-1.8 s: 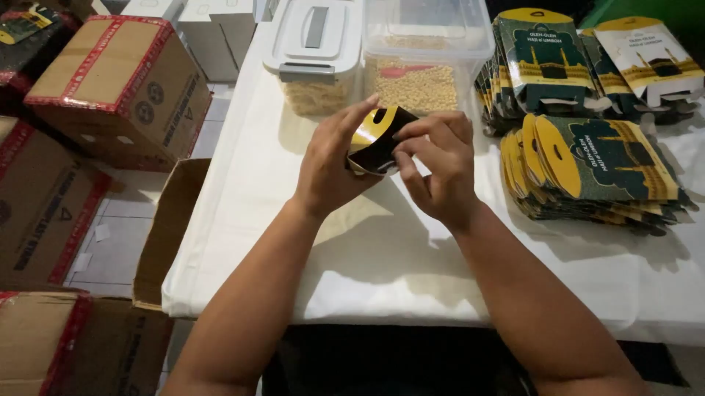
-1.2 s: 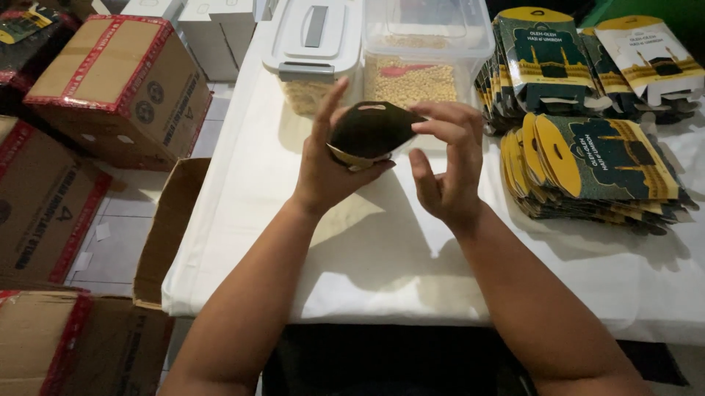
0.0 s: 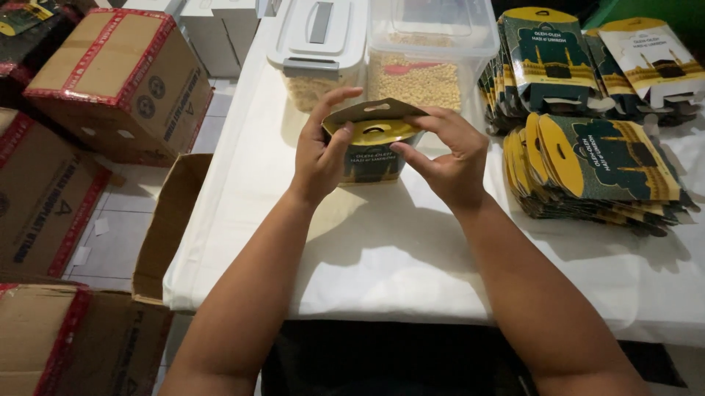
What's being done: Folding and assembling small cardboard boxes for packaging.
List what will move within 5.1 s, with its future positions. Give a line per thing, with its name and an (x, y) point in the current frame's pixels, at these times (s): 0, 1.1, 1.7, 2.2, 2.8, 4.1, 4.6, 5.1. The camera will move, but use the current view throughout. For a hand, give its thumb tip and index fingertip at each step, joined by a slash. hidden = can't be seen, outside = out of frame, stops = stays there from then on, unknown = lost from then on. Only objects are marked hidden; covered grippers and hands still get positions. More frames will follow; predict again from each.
green and yellow cardboard gift box: (372, 144) (371, 153) (381, 134) (376, 125) (147, 137) hidden hidden hidden
green and yellow cardboard gift box: (609, 158) (609, 158) (609, 158) (609, 158) (609, 158) (609, 158) (621, 133) (410, 98)
left hand: (343, 125)/(351, 87) (374, 135)/(355, 141) (355, 136)/(343, 70) (359, 133)/(316, 69) (145, 166)/(109, 163) (396, 155)/(392, 136) (392, 153)/(392, 137) (327, 103)/(359, 130)
right hand: (390, 145)/(406, 119) (392, 145)/(388, 126) (412, 127)/(437, 73) (402, 132)/(442, 75) (373, 184)/(370, 165) (587, 206)/(619, 139) (671, 162)/(655, 147) (423, 113)/(422, 100)

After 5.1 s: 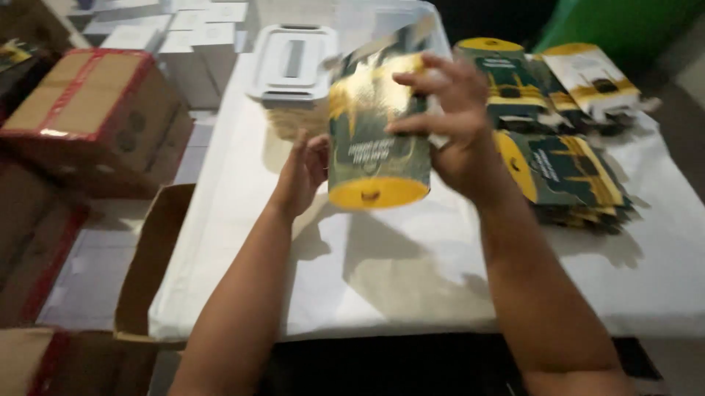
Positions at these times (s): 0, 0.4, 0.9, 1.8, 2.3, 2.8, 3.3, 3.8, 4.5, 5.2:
green and yellow cardboard gift box: (379, 123) (346, 124) (350, 138) (362, 151) (356, 159) (354, 152) (360, 149) (360, 150) (357, 146) (378, 141)
left hand: (305, 131)/(336, 154) (325, 130)/(325, 118) (351, 157)/(329, 117) (376, 188)/(310, 108) (348, 159)/(351, 147) (335, 144)/(350, 130) (362, 175)/(362, 157) (358, 175)/(355, 158) (357, 185)/(352, 150) (374, 171)/(358, 129)
right hand: (390, 136)/(388, 126) (416, 134)/(378, 129) (367, 160)/(362, 129) (380, 154)/(383, 129) (379, 156)/(372, 138) (375, 178)/(390, 145) (359, 178)/(374, 155) (362, 172)/(363, 168) (367, 191)/(371, 160) (406, 139)/(402, 112)

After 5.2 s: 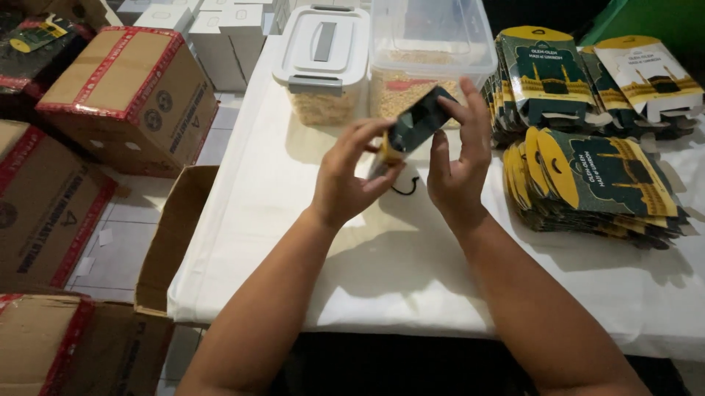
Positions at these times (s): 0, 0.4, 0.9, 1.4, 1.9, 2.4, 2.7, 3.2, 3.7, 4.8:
green and yellow cardboard gift box: (410, 132) (403, 134) (395, 135) (391, 133) (389, 132) (402, 126) (407, 137) (409, 140) (408, 141) (384, 141)
left hand: (403, 164)/(390, 119) (415, 178)/(398, 130) (398, 164)/(404, 135) (398, 172)/(382, 134) (396, 168)/(380, 146) (380, 146)/(373, 120) (383, 152)/(388, 132) (397, 159)/(393, 138) (397, 158)/(392, 138) (386, 156)/(387, 142)
right hand: (441, 132)/(438, 102) (409, 169)/(408, 145) (398, 163)/(426, 161) (399, 163)/(393, 155) (401, 160)/(391, 149) (447, 143)/(447, 121) (401, 145)/(418, 131) (401, 142)/(411, 140) (402, 141)/(410, 146) (397, 157)/(391, 132)

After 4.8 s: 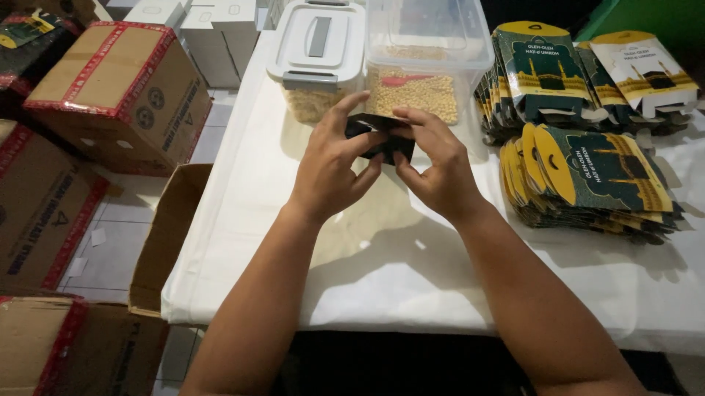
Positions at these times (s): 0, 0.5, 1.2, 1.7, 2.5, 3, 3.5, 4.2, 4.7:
green and yellow cardboard gift box: (381, 137) (381, 138) (383, 119) (386, 123) (392, 147) (399, 154) (396, 151) (391, 132) (394, 151)
left hand: (383, 153)/(384, 139) (385, 158)/(388, 142) (374, 141)/(363, 108) (368, 132)/(358, 107) (405, 203)/(389, 129) (404, 195)/(394, 149) (400, 191)/(384, 146) (386, 163)/(348, 88) (401, 191)/(379, 125)
right hand: (394, 154)/(388, 128) (394, 147)/(390, 136) (405, 138)/(412, 117) (410, 138)/(423, 111) (422, 182)/(404, 136) (394, 166)/(423, 105) (403, 154)/(413, 108) (402, 153)/(420, 109) (394, 180)/(417, 126)

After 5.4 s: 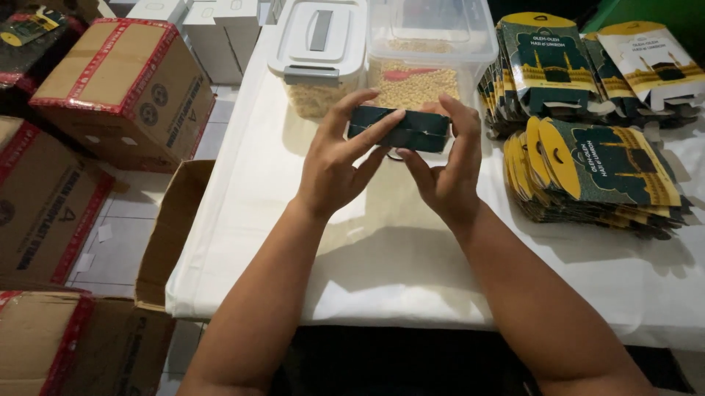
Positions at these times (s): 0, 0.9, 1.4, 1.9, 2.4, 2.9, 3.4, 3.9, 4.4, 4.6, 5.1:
green and yellow cardboard gift box: (399, 130) (396, 135) (372, 124) (364, 124) (386, 139) (389, 139) (378, 146) (383, 147) (381, 144) (379, 145) (383, 154)
left hand: (390, 140)/(401, 111) (380, 129)/(339, 78) (397, 161)/(340, 79) (389, 145)/(327, 76) (387, 164)/(383, 98) (407, 166)/(369, 86) (363, 130)/(343, 77) (355, 129)/(352, 81) (344, 124)/(358, 90) (338, 123)/(347, 109) (386, 143)/(367, 144)
right hand: (401, 154)/(443, 99) (411, 119)/(444, 81) (416, 135)/(400, 96) (401, 131)/(407, 119) (420, 135)/(420, 129) (423, 145)/(422, 118) (417, 120)/(410, 112) (380, 153)/(382, 134) (399, 141)/(415, 114) (396, 142)/(417, 113) (386, 149)/(392, 121)

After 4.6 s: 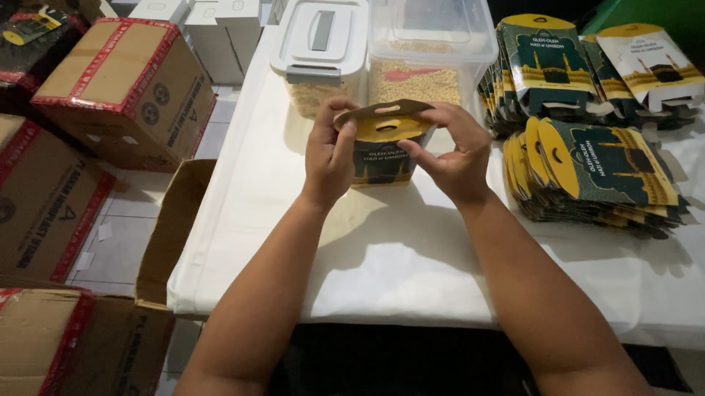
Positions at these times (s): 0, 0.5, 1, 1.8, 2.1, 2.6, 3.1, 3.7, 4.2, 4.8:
green and yellow cardboard gift box: (382, 144) (386, 153) (384, 153) (390, 135) (387, 133) (202, 125) (161, 205) hidden hidden hidden
green and yellow cardboard gift box: (608, 163) (608, 163) (608, 163) (608, 163) (608, 163) (608, 163) (608, 163) (608, 163) (608, 163) (690, 113)
left hand: (342, 122)/(351, 108) (390, 142)/(371, 144) (368, 119)/(363, 142) (367, 138)/(362, 81) (387, 158)/(373, 127) (199, 167)/(153, 143) (111, 192)/(83, 183) (377, 136)/(372, 120) (387, 146)/(391, 137) (387, 155)/(391, 144)
right hand: (399, 142)/(420, 113) (389, 148)/(396, 121) (423, 137)/(415, 127) (420, 124)/(435, 75) (397, 148)/(407, 115) (379, 193)/(370, 171) (379, 191)/(370, 175) (381, 189)/(385, 164) (537, 199)/(565, 145) outside

